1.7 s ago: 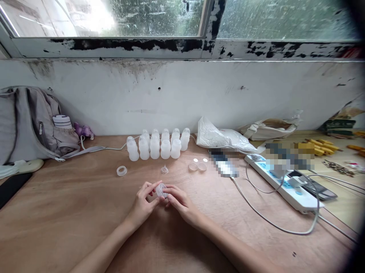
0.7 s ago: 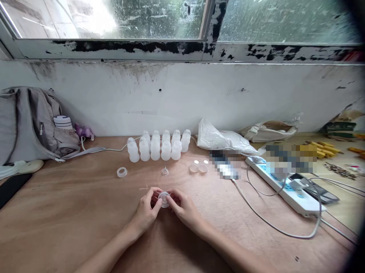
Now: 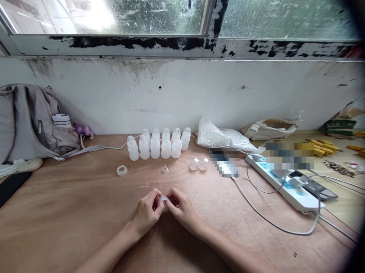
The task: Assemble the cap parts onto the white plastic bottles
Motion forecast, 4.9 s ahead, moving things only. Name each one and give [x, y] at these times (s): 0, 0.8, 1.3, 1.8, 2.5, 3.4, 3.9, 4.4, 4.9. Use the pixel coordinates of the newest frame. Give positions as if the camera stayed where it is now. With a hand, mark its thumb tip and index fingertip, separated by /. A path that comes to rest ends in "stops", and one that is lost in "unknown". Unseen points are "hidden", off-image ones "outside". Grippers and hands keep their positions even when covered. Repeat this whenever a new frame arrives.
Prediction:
left hand: [162, 201]/[162, 202] [160, 201]/[161, 200] [161, 198]/[163, 195] [162, 199]/[162, 199] [161, 197]/[162, 191] [162, 202]/[160, 205] [160, 199]/[160, 196] [162, 199]/[163, 198] [161, 201]/[162, 201]
right hand: [166, 200]/[166, 203] [167, 199]/[163, 197] [166, 197]/[160, 193] [166, 198]/[159, 195] [165, 197]/[162, 194] [165, 200]/[166, 204] [167, 198]/[161, 194] [166, 197]/[164, 200] [168, 199]/[166, 202]

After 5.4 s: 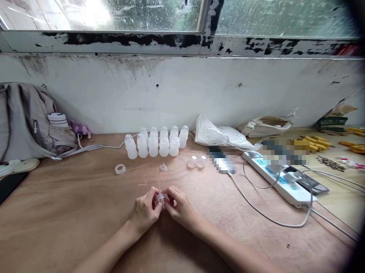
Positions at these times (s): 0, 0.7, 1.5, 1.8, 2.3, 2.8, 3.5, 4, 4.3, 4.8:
translucent nozzle cap with screw ring: [160, 198] [157, 200] [145, 183] [142, 179] [141, 177] [144, 181] [149, 184] [148, 181] [149, 183] [151, 182]
white plastic bottle: [164, 147] [164, 147] [164, 147] [164, 147] [163, 150] [166, 169] [166, 189] [161, 193] [164, 194] [166, 199]
left hand: [159, 200]/[159, 198] [154, 200]/[155, 199] [146, 185]/[151, 177] [143, 182]/[146, 172] [142, 182]/[143, 169] [145, 185]/[144, 173] [153, 191]/[152, 180] [149, 180]/[149, 176] [155, 187]/[152, 180] [154, 187]/[154, 179]
right hand: [166, 199]/[164, 200] [163, 205]/[160, 203] [172, 181]/[168, 177] [168, 164]/[163, 160] [165, 148]/[164, 147] [171, 164]/[171, 161] [164, 196]/[165, 178] [164, 201]/[160, 180] [164, 203]/[162, 180] [162, 204]/[158, 190]

